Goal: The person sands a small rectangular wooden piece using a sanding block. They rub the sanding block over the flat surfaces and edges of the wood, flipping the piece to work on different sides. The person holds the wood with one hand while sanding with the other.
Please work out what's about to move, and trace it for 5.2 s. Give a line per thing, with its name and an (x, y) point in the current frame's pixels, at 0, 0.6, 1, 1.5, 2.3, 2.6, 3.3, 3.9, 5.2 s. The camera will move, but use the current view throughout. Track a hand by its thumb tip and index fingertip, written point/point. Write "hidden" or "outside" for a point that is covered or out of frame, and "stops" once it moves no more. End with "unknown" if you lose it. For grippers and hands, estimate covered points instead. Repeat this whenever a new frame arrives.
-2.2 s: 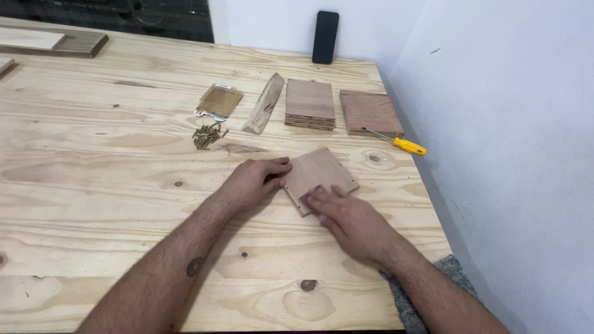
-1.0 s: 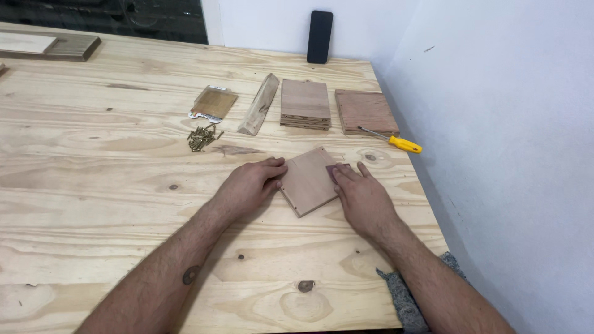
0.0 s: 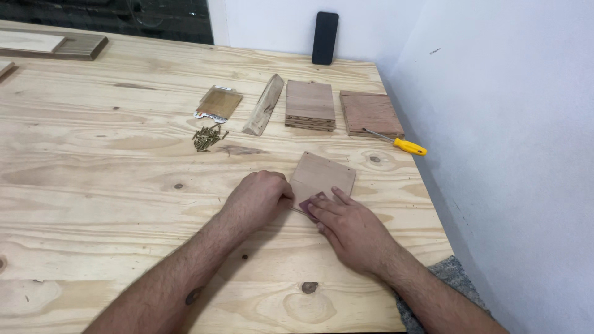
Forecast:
small square plywood panel with drilled holes: (321, 186) (321, 194) (322, 208) (315, 190) (317, 180) (322, 179) (318, 181) (318, 184) (317, 195)
small purple sandpaper pad: (316, 207) (338, 181) (347, 183) (341, 186) (329, 184) (312, 200) (331, 190) (328, 194) (296, 216)
left hand: (286, 202)/(292, 200) (308, 219)/(298, 220) (310, 242)/(311, 192) (328, 208)/(297, 191) (314, 220)/(297, 168) (313, 217)/(297, 165) (290, 183)/(298, 167) (295, 191)/(294, 174) (280, 188)/(292, 178)
right hand: (314, 224)/(305, 208) (335, 194)/(330, 180) (343, 194)/(339, 180) (339, 201)/(334, 184) (330, 202)/(324, 183) (314, 217)/(307, 198) (337, 207)/(322, 189) (340, 219)/(318, 197) (309, 234)/(285, 220)

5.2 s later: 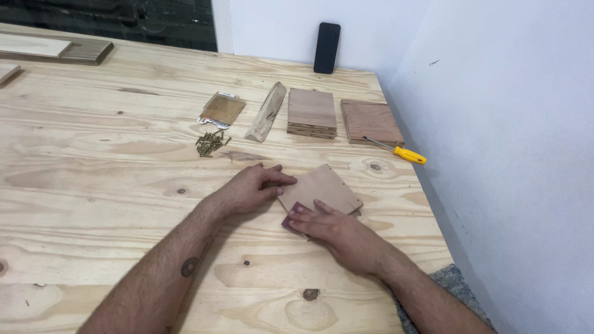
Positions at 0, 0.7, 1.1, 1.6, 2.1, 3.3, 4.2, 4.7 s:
small square plywood panel with drilled holes: (318, 199) (318, 204) (318, 204) (320, 205) (316, 205) (320, 204) (331, 190) (332, 192)
small purple sandpaper pad: (298, 219) (309, 198) (308, 197) (293, 206) (317, 185) (344, 190) (355, 156) (356, 161)
left hand: (282, 192)/(293, 182) (283, 197)/(295, 174) (282, 193)/(293, 173) (279, 191)/(294, 167) (277, 190)/(290, 161) (282, 190)/(285, 167) (320, 226)/(342, 173) (322, 205)/(312, 208)
right hand: (311, 237)/(287, 223) (321, 214)/(296, 201) (322, 214)/(296, 199) (304, 219)/(282, 210) (324, 198)/(305, 184) (350, 205)/(331, 190) (363, 179)/(351, 152) (361, 178)/(355, 155)

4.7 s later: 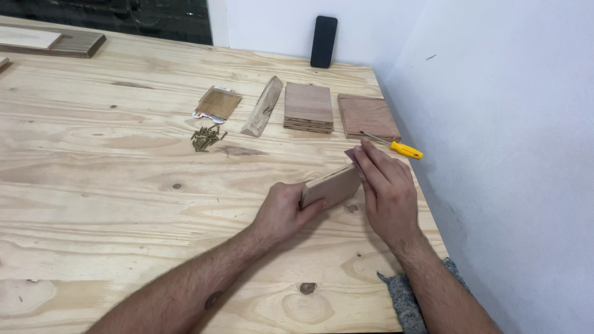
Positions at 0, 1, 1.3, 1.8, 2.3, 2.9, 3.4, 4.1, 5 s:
small square plywood panel with drilled holes: (331, 187) (329, 181) (331, 177) (329, 176) (330, 177) (328, 181) (325, 174) (337, 180) (332, 178)
small purple sandpaper pad: (356, 156) (357, 149) (311, 173) (311, 172) (315, 169) (349, 151) (355, 150) (314, 199) (334, 165)
left hand: (322, 200)/(311, 203) (314, 195)/(303, 199) (315, 198)/(307, 200) (313, 193)/(304, 196) (313, 197)/(305, 199) (313, 195)/(304, 199) (304, 188)/(306, 181) (304, 197)/(305, 197) (301, 198)/(317, 178)
right hand: (361, 173)/(355, 150) (365, 168)/(352, 140) (323, 200)/(300, 178) (323, 197)/(301, 179) (325, 192)/(302, 177) (357, 172)/(342, 145) (363, 171)/(349, 145) (310, 212)/(302, 178) (339, 188)/(323, 158)

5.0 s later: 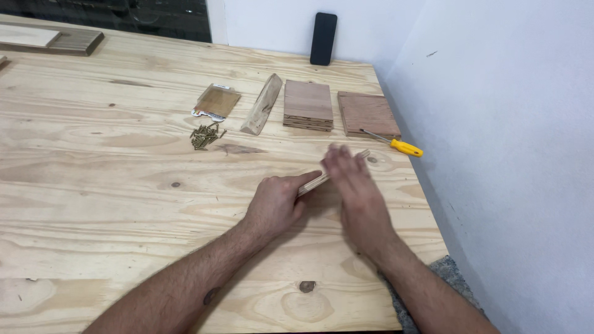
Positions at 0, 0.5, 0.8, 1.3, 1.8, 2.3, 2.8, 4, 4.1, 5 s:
small purple sandpaper pad: (333, 163) (315, 175) (363, 147) (366, 145) (348, 153) (335, 161) (319, 171) (357, 149) (329, 160) (356, 150)
left hand: (300, 197)/(317, 176) (305, 193)/(311, 184) (310, 190)/(317, 174) (308, 190)/(316, 173) (307, 191)/(315, 177) (308, 193)/(316, 178) (307, 196)/(310, 187) (309, 189)/(309, 183) (306, 192)/(304, 185) (306, 191)/(312, 181)
right hand: (338, 186)/(322, 156) (323, 199)/(300, 176) (370, 169)/(357, 138) (369, 167)/(357, 136) (354, 176)/(336, 146) (347, 182)/(325, 155) (331, 194)/(305, 170) (365, 169)/(351, 141) (339, 183)/(317, 157) (362, 170)/(348, 142)

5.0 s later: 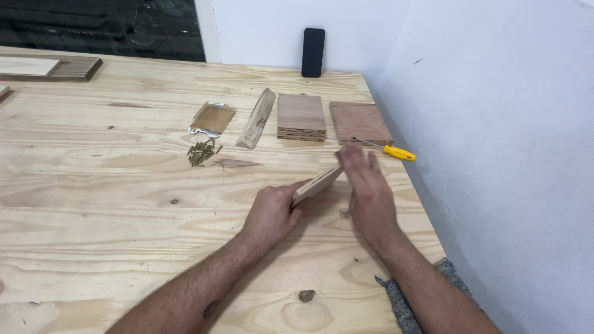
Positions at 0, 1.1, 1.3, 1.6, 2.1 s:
small purple sandpaper pad: (347, 157) (303, 184) (354, 153) (313, 177) (320, 180)
left hand: (302, 199)/(307, 189) (298, 201)/(300, 201) (303, 199)/(310, 186) (301, 202)/(306, 191) (301, 208)/(309, 192)
right hand: (354, 176)/(339, 150) (313, 204)/(290, 189) (361, 173)/(346, 147) (326, 196)/(302, 180) (328, 198)/(309, 183)

